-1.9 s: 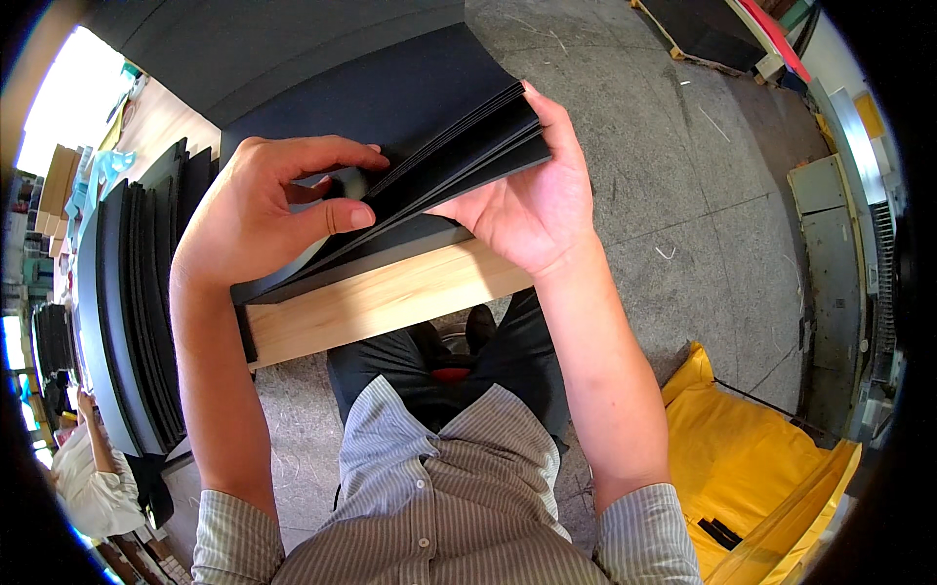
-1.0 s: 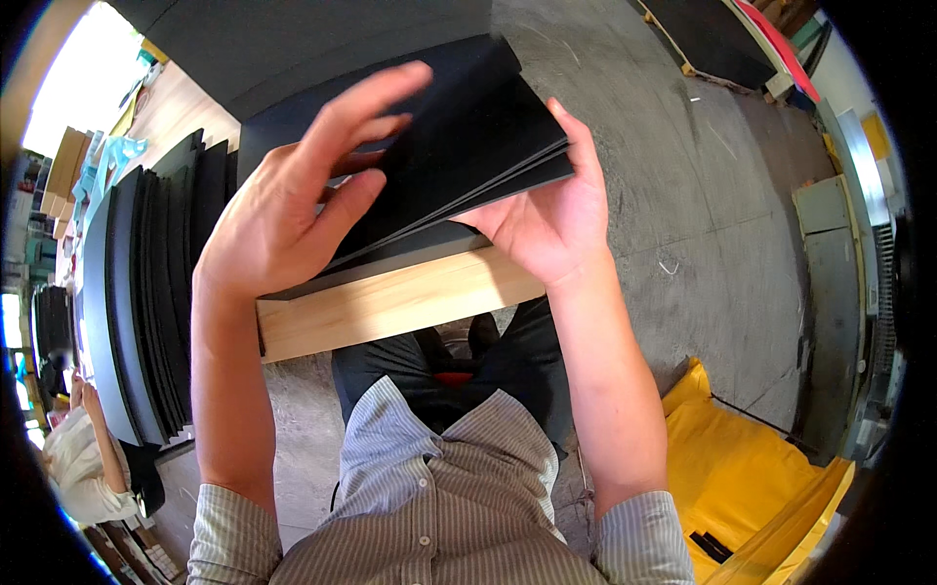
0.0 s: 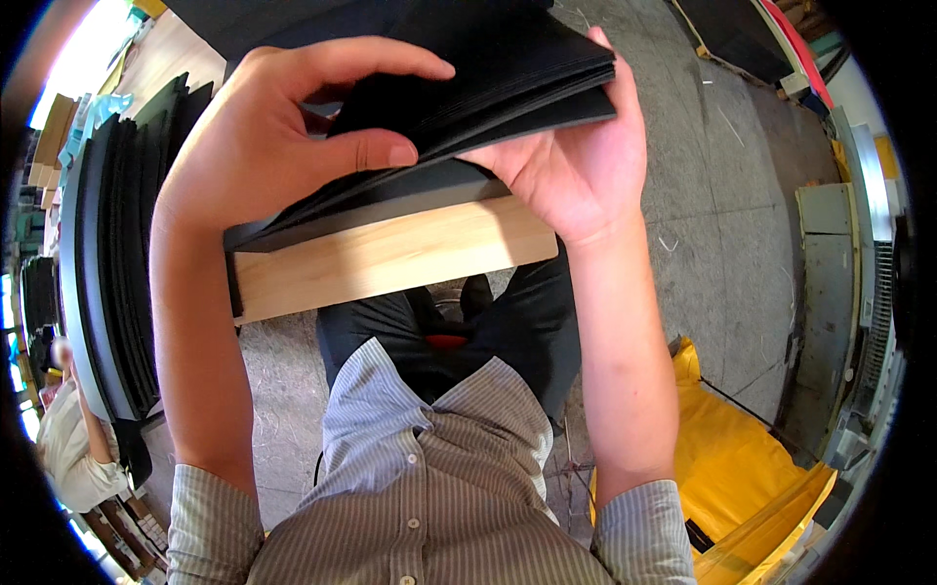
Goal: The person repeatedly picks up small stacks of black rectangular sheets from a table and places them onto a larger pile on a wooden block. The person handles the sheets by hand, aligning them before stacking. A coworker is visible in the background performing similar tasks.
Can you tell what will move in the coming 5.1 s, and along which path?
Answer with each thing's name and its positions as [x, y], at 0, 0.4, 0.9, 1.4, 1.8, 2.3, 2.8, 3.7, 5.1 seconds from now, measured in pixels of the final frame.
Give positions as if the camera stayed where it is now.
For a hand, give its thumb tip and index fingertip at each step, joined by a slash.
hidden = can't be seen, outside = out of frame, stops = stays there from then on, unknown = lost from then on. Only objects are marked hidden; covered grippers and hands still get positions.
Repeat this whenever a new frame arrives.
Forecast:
stack of black sheets: [417, 99] [419, 96] [417, 92] [416, 91] [421, 92] [418, 93] [416, 95] [428, 89] [427, 62]

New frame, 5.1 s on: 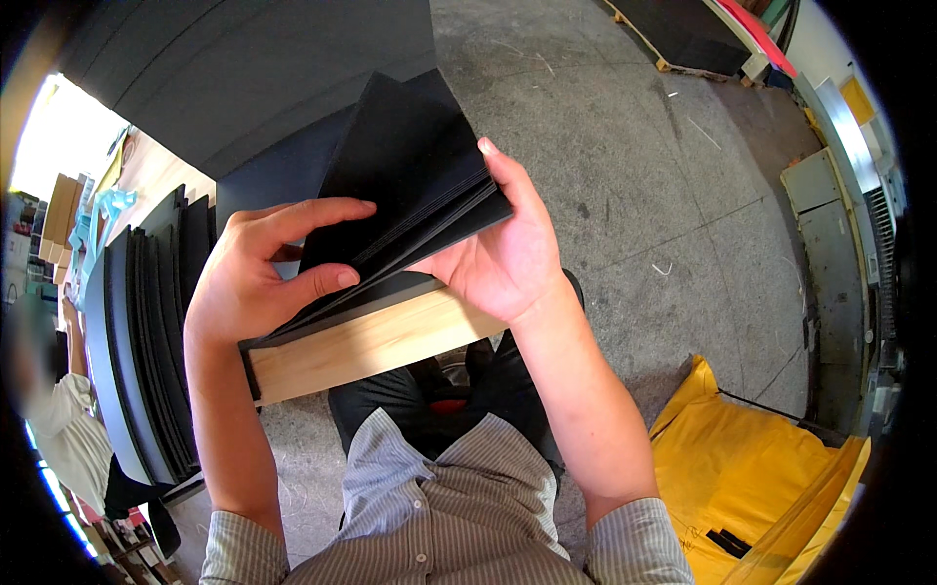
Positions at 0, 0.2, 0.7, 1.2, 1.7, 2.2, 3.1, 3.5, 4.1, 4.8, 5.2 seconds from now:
stack of black sheets: [363, 190] [362, 191] [366, 203] [368, 202] [355, 199] [371, 225] [372, 216] [371, 217] [370, 210] [376, 226] [373, 217]
left hand: [358, 279]/[356, 208] [353, 275]/[359, 207] [352, 272]/[349, 202] [351, 273]/[358, 203] [331, 245]/[362, 174] [350, 282]/[377, 185] [348, 294]/[369, 184] [344, 285]/[368, 182] [329, 269]/[354, 172] [356, 282]/[383, 202] [340, 274]/[363, 187]
right hand: [492, 139]/[405, 146] [491, 139]/[404, 145] [491, 134]/[407, 140] [498, 136]/[414, 141] [500, 136]/[414, 137] [496, 132]/[404, 131] [503, 129]/[408, 130] [493, 128]/[409, 127] [489, 133]/[395, 134] [495, 130]/[403, 134] [491, 128]/[394, 132]

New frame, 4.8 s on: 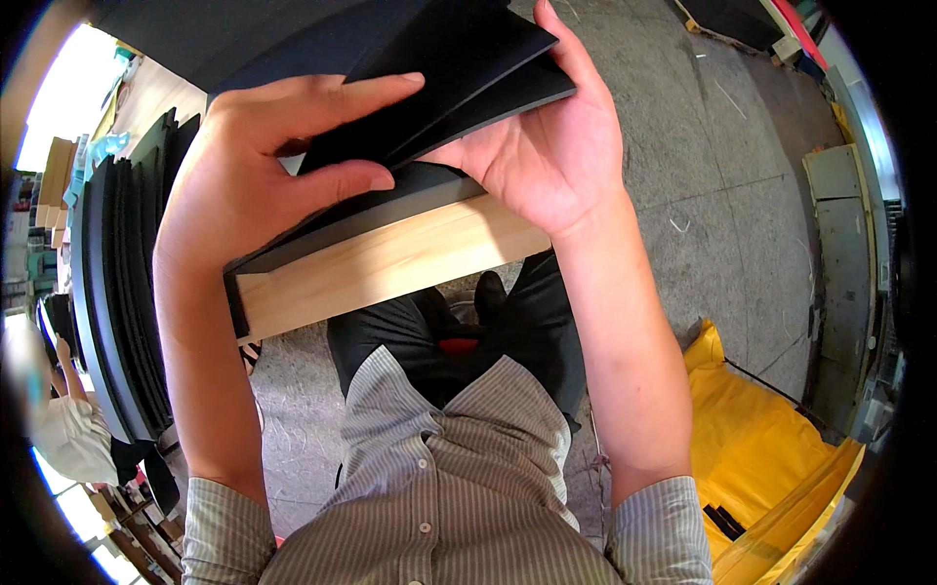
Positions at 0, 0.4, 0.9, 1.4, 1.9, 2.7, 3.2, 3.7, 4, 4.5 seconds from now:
stack of black sheets: [392, 111] [389, 102] [384, 102] [384, 98] [380, 97] [380, 96] [378, 97] [377, 98] [377, 100] [346, 90]
left hand: [362, 182]/[403, 80] [343, 172]/[378, 67] [356, 178]/[381, 69] [350, 164]/[384, 78] [358, 182]/[378, 71] [362, 173]/[381, 75] [367, 176]/[384, 76] [365, 177]/[384, 73] [358, 164]/[391, 73] [411, 191]/[420, 96]

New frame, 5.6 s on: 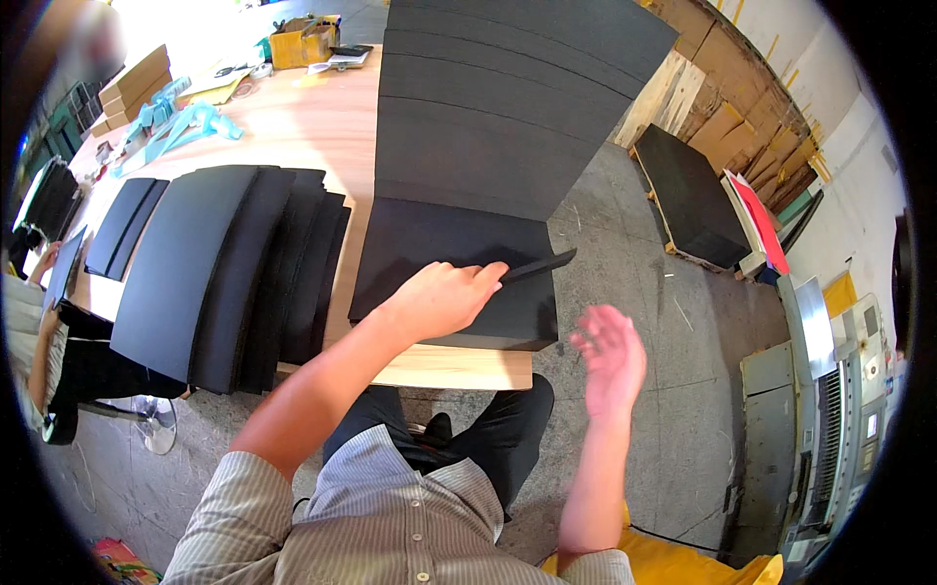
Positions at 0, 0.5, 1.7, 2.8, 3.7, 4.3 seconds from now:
stack of black sheets: [461, 263] [472, 256] [208, 277] [195, 254] [213, 252] [213, 252]
left hand: [494, 290]/[500, 268] [485, 329]/[480, 269] [237, 394]/[247, 406] [201, 366]/[194, 325] [498, 330]/[514, 304] [496, 339]/[517, 314]
right hand: [628, 315]/[599, 302] [573, 301]/[566, 272] [287, 175]/[287, 154] [219, 186]/[242, 149] [522, 435]/[529, 426] [516, 435]/[521, 429]

